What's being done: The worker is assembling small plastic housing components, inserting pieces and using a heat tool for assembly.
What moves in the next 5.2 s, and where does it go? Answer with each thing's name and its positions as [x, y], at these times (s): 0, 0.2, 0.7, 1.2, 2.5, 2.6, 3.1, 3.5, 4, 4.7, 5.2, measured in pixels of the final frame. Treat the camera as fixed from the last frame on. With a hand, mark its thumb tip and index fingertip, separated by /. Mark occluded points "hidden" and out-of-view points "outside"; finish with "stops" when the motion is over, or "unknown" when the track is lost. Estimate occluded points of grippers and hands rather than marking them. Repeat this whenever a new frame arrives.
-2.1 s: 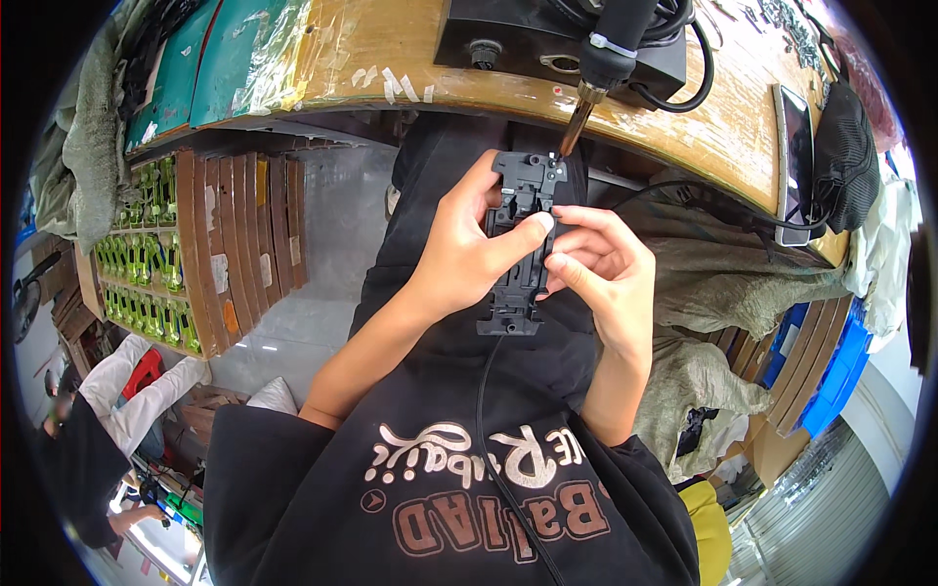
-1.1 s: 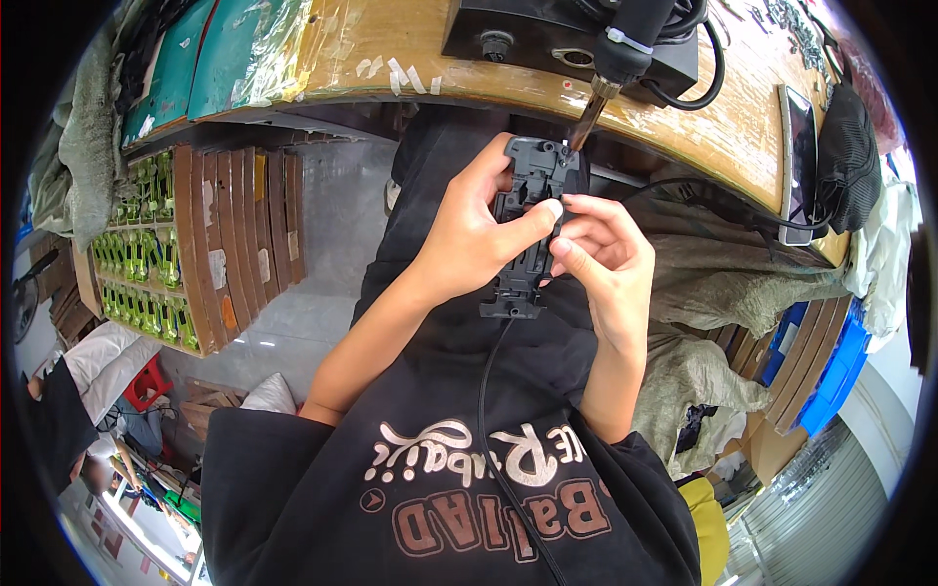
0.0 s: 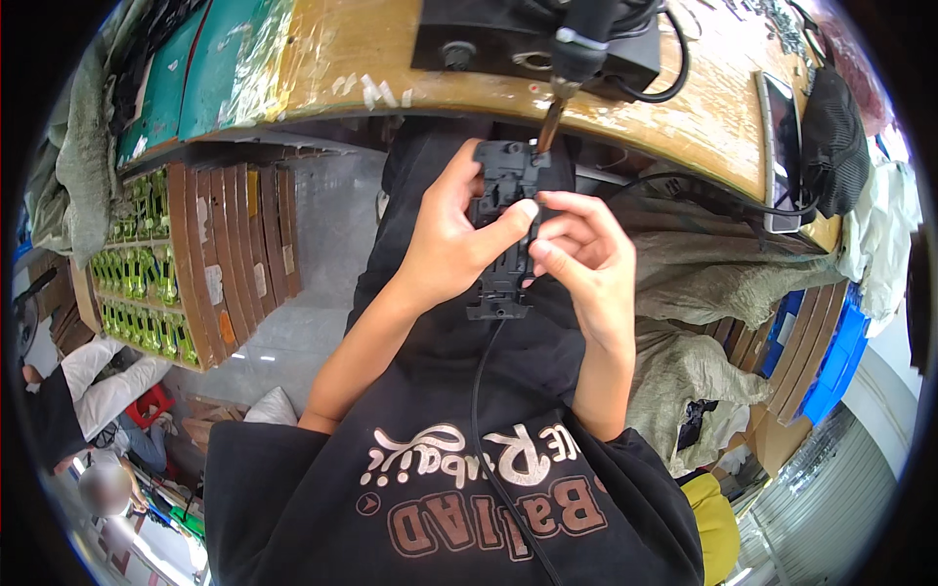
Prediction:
black plastic toy car chassis: [504, 231] [518, 243] [802, 338] [726, 265] hidden hidden hidden hidden hidden hidden hidden
black plastic toy car chassis: hidden hidden hidden hidden hidden hidden hidden hidden hidden [532, 293] [531, 351]
small silver insert piece: hidden hidden hidden hidden hidden hidden hidden hidden hidden [681, 268] [618, 304]
left hand: [533, 209]/[525, 171] [538, 243]/[527, 204] [498, 249]/[498, 235] [455, 229]/[459, 227] [64, 175]/[59, 175] [66, 168]/[60, 168] [101, 110]/[91, 107] [87, 126]/[90, 114] unknown
right hand: [539, 249]/[545, 203] [539, 275]/[547, 246] [797, 331]/[799, 336] [734, 247]/[728, 241] [777, 56]/[780, 57] [778, 57]/[782, 58] [791, 59]/[790, 57] [791, 67]/[789, 62] [786, 86]/[783, 71] [669, 278]/[702, 265] [628, 310]/[641, 295]

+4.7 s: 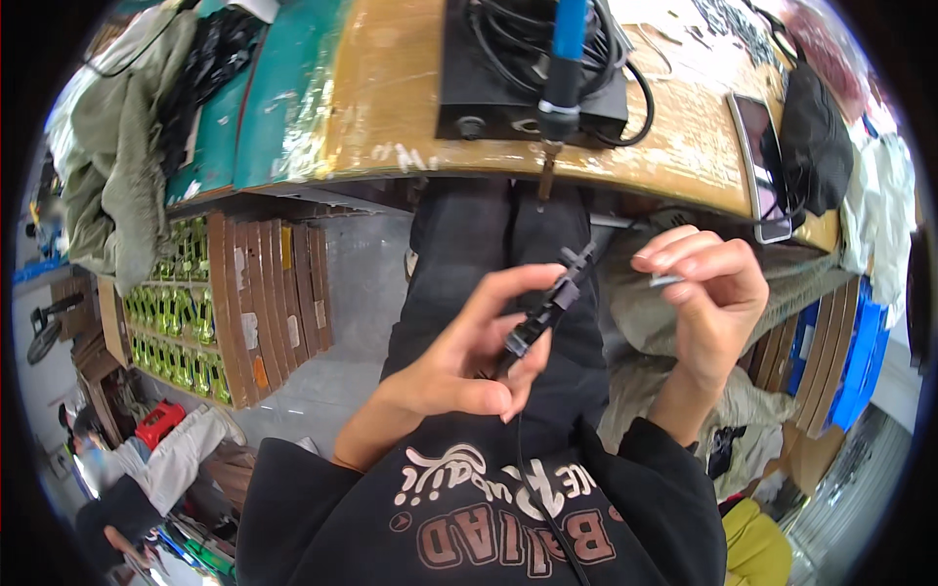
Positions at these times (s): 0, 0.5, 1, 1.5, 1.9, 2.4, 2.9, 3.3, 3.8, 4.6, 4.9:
black plastic toy car chassis: [545, 312] [550, 367] [544, 360] [548, 336] [521, 362] [511, 298] [516, 290] [517, 287] [517, 286] stops
small silver insert piece: [665, 280] [617, 316] [606, 321] [588, 302] [561, 263] [531, 222] [536, 209] [537, 206] [539, 208] hidden hidden
left hand: [508, 403]/[545, 263] [530, 362]/[592, 358] [532, 371]/[575, 339] [531, 362]/[559, 327] [535, 324]/[570, 342] [525, 264]/[525, 241] [532, 253]/[530, 231] [535, 252]/[529, 229] [537, 253]/[531, 234] [540, 247]/[532, 225] [541, 244]/[533, 224]
right hand: [657, 290]/[683, 273] [626, 321]/[635, 307] [619, 322]/[629, 316] [600, 307]/[608, 304] [584, 345]/[601, 336] [551, 298]/[548, 244] [549, 292]/[548, 244] [549, 287]/[549, 251] [546, 285]/[549, 254] [550, 280]/[552, 246] [551, 282]/[553, 248]

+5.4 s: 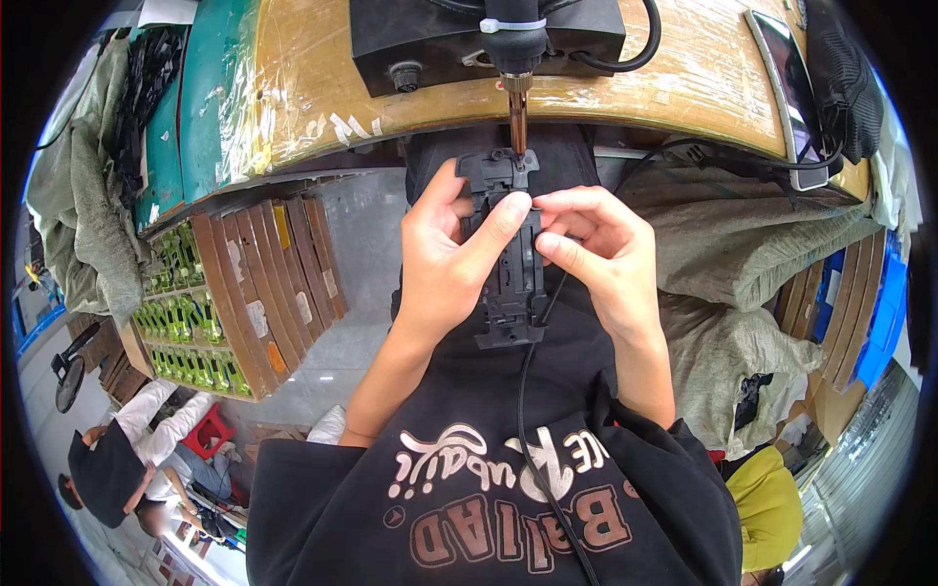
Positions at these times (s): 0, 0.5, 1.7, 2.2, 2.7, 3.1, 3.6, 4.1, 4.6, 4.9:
black plastic toy car chassis: [504, 251] [503, 258] [833, 238] hidden hidden hidden hidden hidden hidden hidden
black plastic toy car chassis: hidden hidden hidden hidden hidden hidden hidden [73, 249] [47, 261] [212, 65]
left hand: [520, 206]/[511, 177] [520, 212]/[511, 183] [494, 240]/[504, 231] [388, 228]/[401, 217] [196, 255]/[210, 226] [83, 262]/[77, 255] [107, 201]/[100, 191] [73, 254]/[66, 265] [52, 264]/[43, 281] [235, 83]/[198, 99]
right hand: [544, 244]/[543, 201] [542, 252]/[539, 213] [821, 237]/[827, 244] [882, 237]/[894, 239] [776, 13]/[774, 2] unknown

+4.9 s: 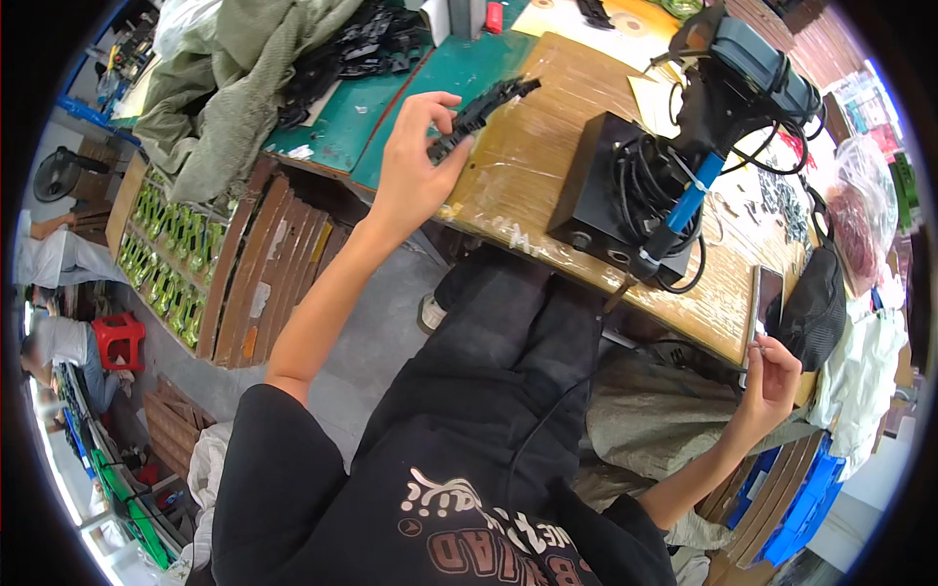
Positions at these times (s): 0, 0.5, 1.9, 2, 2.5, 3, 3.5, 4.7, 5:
black plastic toy car chassis: [472, 117] [456, 113] [574, 424] [572, 425] [567, 428] [568, 422] [562, 409] stops
small silver insert piece: [755, 344] [729, 356] [615, 411] [613, 409] [607, 419] [603, 410] [596, 398] stops
left hand: [471, 143]/[448, 129] [448, 127]/[417, 135] [566, 437]/[601, 399] [564, 435]/[599, 400] [563, 437]/[594, 410] [562, 432]/[590, 406] [556, 424]/[582, 394] stops
right hand: [757, 352]/[767, 351] [726, 359]/[740, 361] [619, 416]/[630, 406] [614, 416]/[626, 407] [613, 424]/[623, 417] [607, 417]/[618, 410] [599, 401]/[610, 398] [601, 404]/[612, 404] [602, 406]/[613, 405]

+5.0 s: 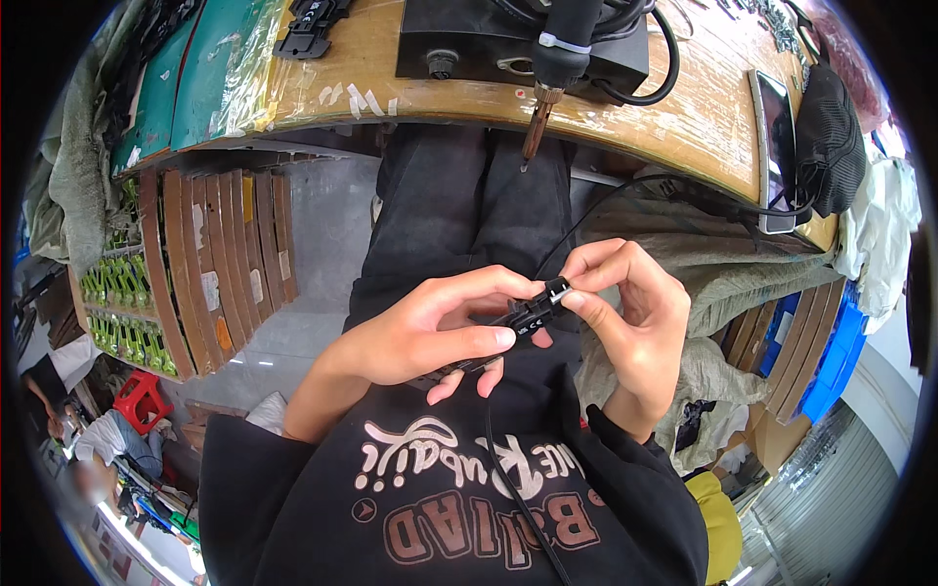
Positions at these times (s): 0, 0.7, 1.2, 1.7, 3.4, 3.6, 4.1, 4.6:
black plastic toy car chassis: [516, 322] [515, 312] [513, 317] [484, 352] [498, 253] stops
small silver insert piece: [561, 294] [566, 284] [565, 284] [565, 302] [525, 162] [525, 155] [525, 153] hidden
left hand: [509, 333]/[542, 289] [512, 336]/[542, 284] [513, 342]/[542, 280] [510, 323]/[551, 298] [517, 225]/[509, 186] [520, 220]/[514, 177] [521, 217]/[516, 171] [521, 215]/[515, 166]
right hand: [572, 295]/[587, 291] [573, 283]/[582, 275] [571, 285]/[577, 274] [568, 296]/[570, 279] [527, 277]/[530, 213] [529, 271]/[530, 210] [532, 270]/[533, 207] unknown

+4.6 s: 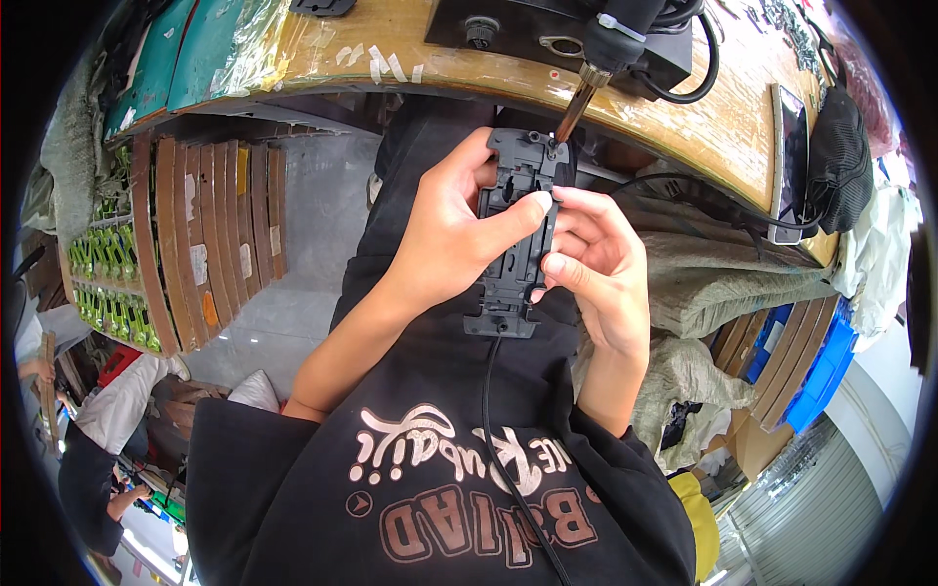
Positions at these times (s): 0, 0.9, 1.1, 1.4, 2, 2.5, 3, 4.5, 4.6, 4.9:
black plastic toy car chassis: [514, 236] [513, 242] [532, 239] [744, 295] hidden hidden hidden hidden hidden hidden
black plastic toy car chassis: [322, 4] [322, 4] [322, 4] [322, 4] outside [204, 145] [371, 200] [456, 281] stops
left hand: [543, 202]/[539, 150] [539, 211]/[534, 171] [552, 259]/[542, 208] [321, 102]/[331, 62] outside [154, 221]/[248, 56] [405, 331]/[378, 159] [499, 307]/[446, 267] stops

